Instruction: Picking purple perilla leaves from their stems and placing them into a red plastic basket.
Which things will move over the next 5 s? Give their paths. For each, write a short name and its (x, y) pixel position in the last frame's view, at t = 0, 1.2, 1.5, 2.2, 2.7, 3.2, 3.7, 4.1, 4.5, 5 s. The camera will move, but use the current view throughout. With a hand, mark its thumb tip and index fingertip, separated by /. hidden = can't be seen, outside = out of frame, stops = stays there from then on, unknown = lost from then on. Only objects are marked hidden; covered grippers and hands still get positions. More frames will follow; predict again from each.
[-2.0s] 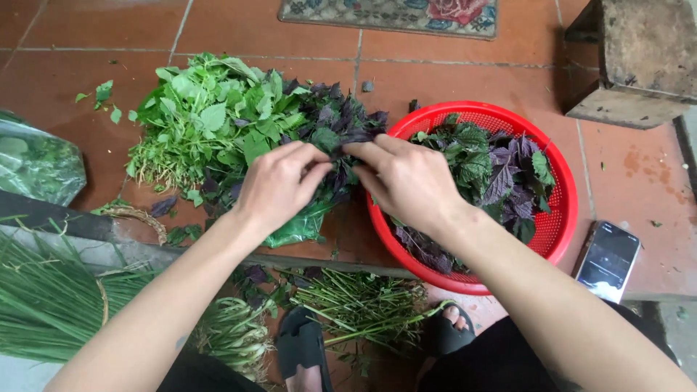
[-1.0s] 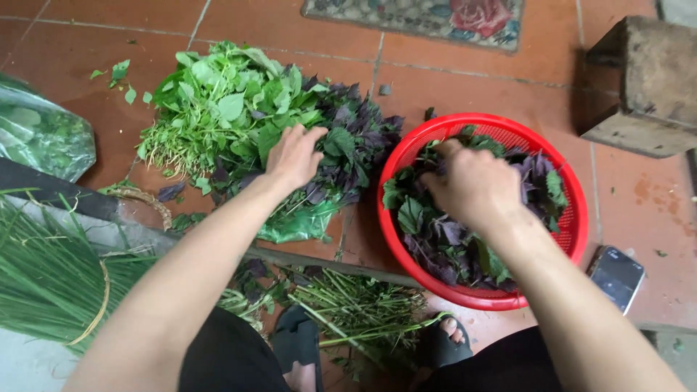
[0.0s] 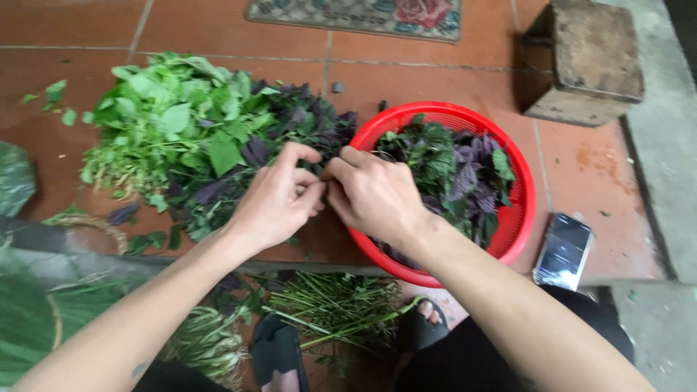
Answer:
left hand: (318, 188)/(317, 161) (258, 176)/(258, 181) (243, 162)/(240, 165) (304, 177)/(307, 183) (310, 173)/(315, 173) (304, 158)/(302, 164) (308, 160)/(307, 170) (324, 168)/(318, 175) (345, 210)/(339, 213) (249, 207)/(241, 224)
right hand: (329, 188)/(337, 185) (377, 176)/(380, 160) (378, 175)/(377, 161) (324, 169)/(324, 164) (327, 183)/(323, 170) (354, 190)/(358, 201) (395, 181)/(396, 173) (329, 184)/(328, 182) (354, 161)/(357, 163) (389, 160)/(396, 136)

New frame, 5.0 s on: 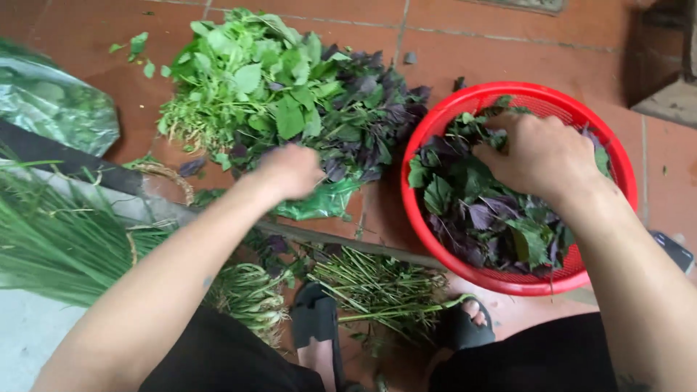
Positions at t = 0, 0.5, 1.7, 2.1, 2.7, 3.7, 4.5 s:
small perilla sprig: hidden hidden hidden (325, 120) (366, 282) (393, 186) hidden
left hand: (314, 178)/(304, 195) (277, 160)/(267, 160) (317, 163)/(317, 141) (318, 120)/(317, 119) (359, 280)/(362, 269) (388, 194)/(385, 193) (288, 173)/(282, 167)
right hand: (475, 148)/(485, 121) (472, 154)/(476, 139) (491, 148)/(520, 127) (477, 139)/(484, 120) (479, 141)/(475, 129) (400, 193)/(409, 191) (481, 156)/(488, 140)

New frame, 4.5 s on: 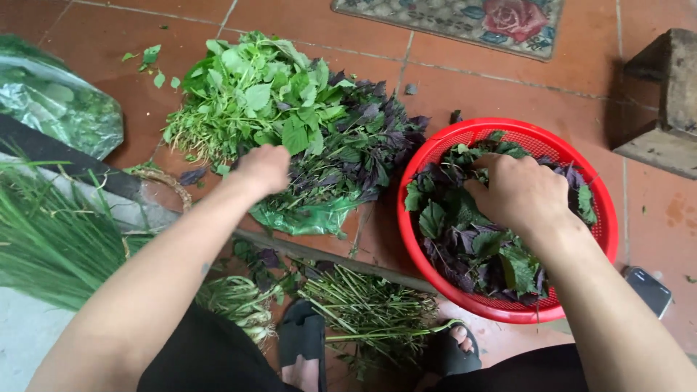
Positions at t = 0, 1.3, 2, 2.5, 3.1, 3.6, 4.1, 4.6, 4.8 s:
green-leaved perilla sprig: hidden hidden hidden hidden hidden hidden hidden (306, 152) (345, 170)
left hand: (286, 187)/(280, 181) (391, 208)/(390, 175) (298, 189)/(291, 182) (348, 168)/(350, 167) (399, 240)/(401, 248) (282, 173)/(289, 179) (300, 191)/(287, 187) (312, 143)/(303, 139) (345, 164)/(341, 143)
right hand: (472, 182)/(479, 168) (398, 191)/(396, 170) (499, 165)/(529, 123) (457, 168)/(454, 151) (451, 164)/(456, 147) (480, 174)/(491, 151) (458, 199)/(466, 204) (421, 198)/(428, 194) (408, 200)/(415, 187)

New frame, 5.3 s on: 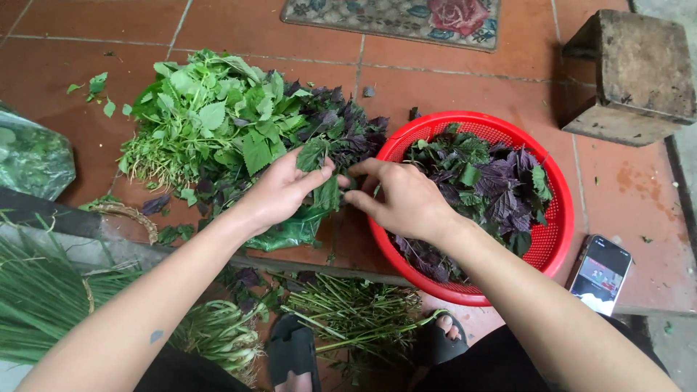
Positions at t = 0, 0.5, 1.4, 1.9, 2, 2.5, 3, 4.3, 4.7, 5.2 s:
green-leaved perilla sprig: (320, 172) (335, 183) hidden hidden hidden hidden hidden hidden hidden hidden
green-leaved perilla sprig: hidden hidden hidden hidden hidden (267, 167) (329, 193) hidden hidden hidden
long-stemmed purple perilla sprig: hidden hidden hidden hidden hidden hidden hidden (309, 146) (345, 125) (356, 195)
left hand: (312, 175)/(317, 164) (323, 204)/(339, 181) (278, 180)/(269, 174) (248, 181)/(247, 185) (256, 190)/(254, 190) (263, 174)/(260, 171) (314, 187)/(317, 176) (277, 171)/(279, 165) (295, 158)/(308, 151) (353, 200)/(353, 202)
right hand: (354, 195)/(350, 174) (349, 191)/(351, 188) (436, 224)/(433, 222) (432, 222)/(448, 231) (422, 210)/(449, 205) (413, 205)/(428, 193) (381, 205)/(370, 156) (422, 183)/(434, 155) (401, 167)/(397, 140) (371, 213)/(369, 192)

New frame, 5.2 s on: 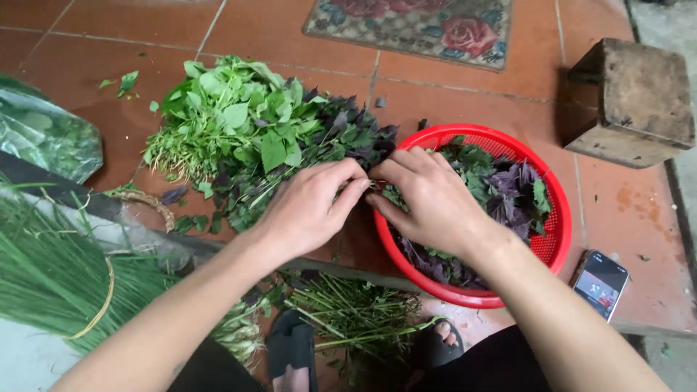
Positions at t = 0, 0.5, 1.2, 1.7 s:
long-stemmed purple perilla sprig: (365, 183) (353, 199) (351, 184) (359, 184)
left hand: (362, 186)/(362, 189) (348, 197)/(346, 208) (347, 182)/(341, 194) (360, 186)/(357, 190)
right hand: (377, 201)/(376, 182) (385, 204)/(386, 204) (388, 196)/(382, 193) (401, 176)/(403, 180)

